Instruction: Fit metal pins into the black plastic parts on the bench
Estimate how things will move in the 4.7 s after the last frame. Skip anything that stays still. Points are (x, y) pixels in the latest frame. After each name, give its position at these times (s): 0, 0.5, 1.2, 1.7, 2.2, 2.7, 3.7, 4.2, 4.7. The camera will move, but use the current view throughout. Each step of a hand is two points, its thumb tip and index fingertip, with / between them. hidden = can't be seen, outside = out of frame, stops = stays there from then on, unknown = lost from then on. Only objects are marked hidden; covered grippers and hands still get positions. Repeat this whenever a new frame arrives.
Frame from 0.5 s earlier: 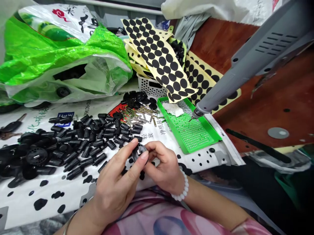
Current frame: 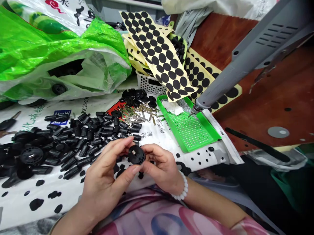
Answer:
black plastic part with round cap and stem: (136, 155) (135, 157) (135, 158) (138, 156) (137, 157) (138, 153) (131, 147) (120, 144) (122, 145)
left hand: (134, 163)/(132, 139) (133, 163)/(135, 144) (135, 165)/(135, 144) (133, 165)/(139, 148) (131, 158)/(136, 146) (132, 162)/(138, 141) (126, 153)/(128, 137) (117, 149)/(117, 135) (117, 150)/(118, 135)
right hand: (137, 165)/(137, 155) (135, 169)/(137, 157) (139, 171)/(138, 158) (140, 165)/(143, 155) (138, 166)/(138, 156) (138, 159)/(139, 151) (131, 153)/(132, 150) (121, 146)/(122, 153) (124, 141)/(122, 156)

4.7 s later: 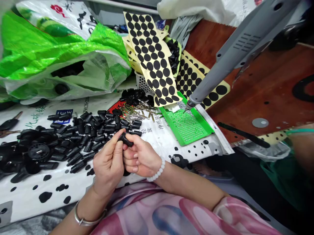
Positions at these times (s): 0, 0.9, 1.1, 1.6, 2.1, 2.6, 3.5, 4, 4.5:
black plastic part with round cap and stem: (125, 139) (135, 142) (131, 144) (129, 140) (136, 149) (137, 153) hidden hidden hidden
left hand: (121, 144)/(122, 131) (130, 148)/(128, 130) (122, 143)/(125, 130) (127, 145)/(128, 140) (134, 155)/(136, 146) (134, 157)/(140, 154) unknown
right hand: (126, 136)/(126, 149) (138, 137)/(144, 156) (135, 139)/(128, 158) (129, 148)/(126, 154) (144, 153)/(125, 135) (142, 148)/(128, 146) (153, 123)/(149, 120) (142, 103)/(144, 102) (146, 105)/(145, 109)

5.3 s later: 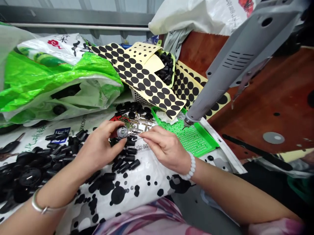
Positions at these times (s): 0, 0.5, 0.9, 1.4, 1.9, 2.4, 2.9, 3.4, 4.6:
round black plastic cap: (122, 133) (123, 158) (124, 162) (128, 167) (129, 168) (130, 172) (132, 174) (133, 174) (131, 184)
flat metal pin: (136, 133) (129, 152) (134, 157) (134, 164) (132, 164) hidden hidden hidden hidden
left hand: (126, 138)/(125, 124) (125, 165)/(124, 147) (124, 169)/(125, 151) (129, 174)/(130, 157) (130, 174)/(130, 157) (130, 180)/(130, 161) (132, 182)/(133, 164) (129, 186)/(128, 160) (124, 184)/(132, 184)
right hand: (147, 139)/(139, 137) (136, 154)/(131, 155) (139, 168)/(129, 149) (137, 157)/(142, 154) (137, 166)/(133, 162) (132, 175)/(134, 172) (135, 176)/(136, 176) (137, 173)/(134, 174) (135, 187)/(129, 186)

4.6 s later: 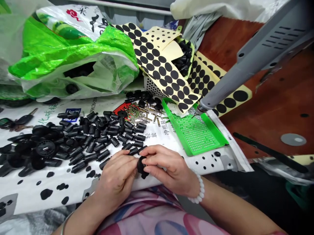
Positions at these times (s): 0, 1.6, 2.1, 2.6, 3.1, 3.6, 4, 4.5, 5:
round black plastic cap: (142, 165) hidden hidden (90, 173) (65, 190) (95, 191) (104, 192) (122, 178) (128, 185)
black plastic stem housing: hidden (117, 149) (114, 151) (69, 176) (89, 175) (93, 188) (92, 196) (112, 182) (117, 189)
left hand: (134, 166)/(142, 166) (120, 152)/(121, 145) (119, 159)/(119, 146) (75, 183)/(85, 166) (91, 180)/(95, 167) (93, 193)/(104, 189) (103, 194)/(112, 193) (117, 181)/(124, 174) (124, 192)/(129, 195)

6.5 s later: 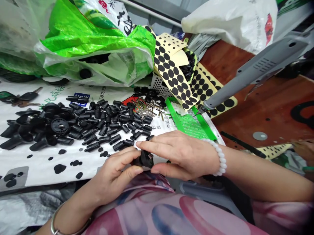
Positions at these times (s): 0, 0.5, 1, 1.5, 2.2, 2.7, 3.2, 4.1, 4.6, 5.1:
round black plastic cap: (147, 158) (141, 150) (135, 150) (135, 146) (134, 141) (133, 141) (144, 138) (135, 132) (131, 131) (132, 131)
black plastic stem housing: (138, 161) hidden hidden hidden hidden hidden hidden (141, 137) (137, 135) (137, 137)
left hand: (141, 165)/(145, 166) (134, 157)/(140, 150) (133, 155)/(139, 155) (132, 152)/(137, 152) (132, 145)/(135, 140) (132, 145)/(133, 130) (136, 157)/(139, 129) (133, 139)/(133, 125) (131, 136)/(131, 125) (130, 138)/(131, 125)
right hand: (153, 170)/(138, 148) (134, 165)/(141, 149) (143, 160)/(134, 140) (133, 159)/(140, 142) (138, 152)/(133, 128) (138, 146)/(137, 138) (148, 146)/(142, 140) (141, 141)/(138, 133) (137, 135)/(139, 145) (139, 132)/(137, 143)

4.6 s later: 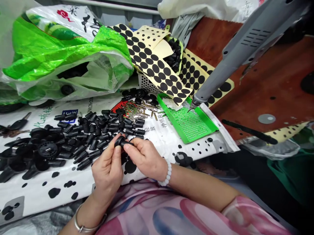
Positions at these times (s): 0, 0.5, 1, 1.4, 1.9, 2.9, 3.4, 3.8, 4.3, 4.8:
right hand: (125, 146)/(129, 155) (127, 141)/(126, 154) (129, 151)/(134, 157) (123, 146)/(127, 144) (120, 141)/(125, 151) (150, 121)/(146, 122) (142, 108)/(144, 105) (151, 105)/(151, 106) (162, 139)/(160, 139) (153, 136)/(154, 137)

